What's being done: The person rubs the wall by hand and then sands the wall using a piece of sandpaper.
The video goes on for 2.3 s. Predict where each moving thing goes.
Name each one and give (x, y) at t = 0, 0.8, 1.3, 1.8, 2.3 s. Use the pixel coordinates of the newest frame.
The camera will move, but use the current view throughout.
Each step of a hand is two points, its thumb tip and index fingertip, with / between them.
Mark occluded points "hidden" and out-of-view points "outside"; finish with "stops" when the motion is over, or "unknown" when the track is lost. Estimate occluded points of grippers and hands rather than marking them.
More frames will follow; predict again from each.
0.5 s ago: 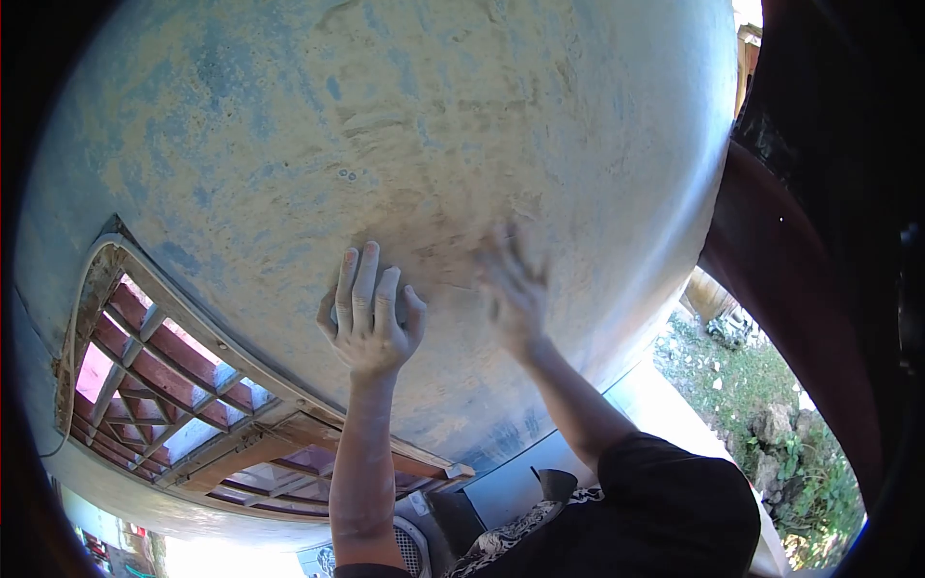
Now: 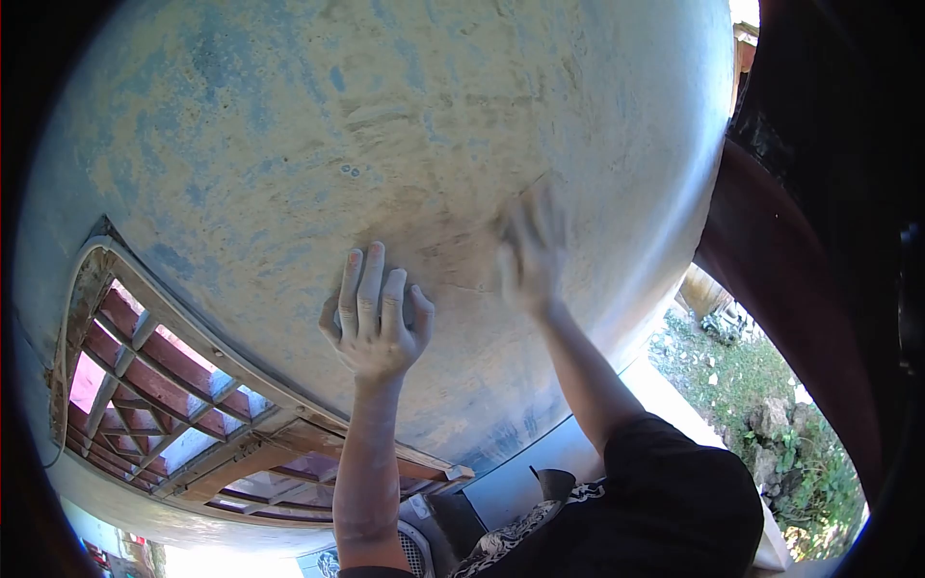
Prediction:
piece of sandpaper: (529, 214) (467, 288) (501, 260) (516, 241) (533, 288)
left hand: (405, 284)/(399, 273) (372, 285)/(378, 243) (402, 279)/(414, 243) (369, 295)/(392, 251) (401, 330)/(440, 294)
right hand: (500, 235)/(502, 196) (443, 307)/(431, 271) (488, 281)/(472, 253) (499, 258)/(497, 217) (513, 288)/(524, 259)

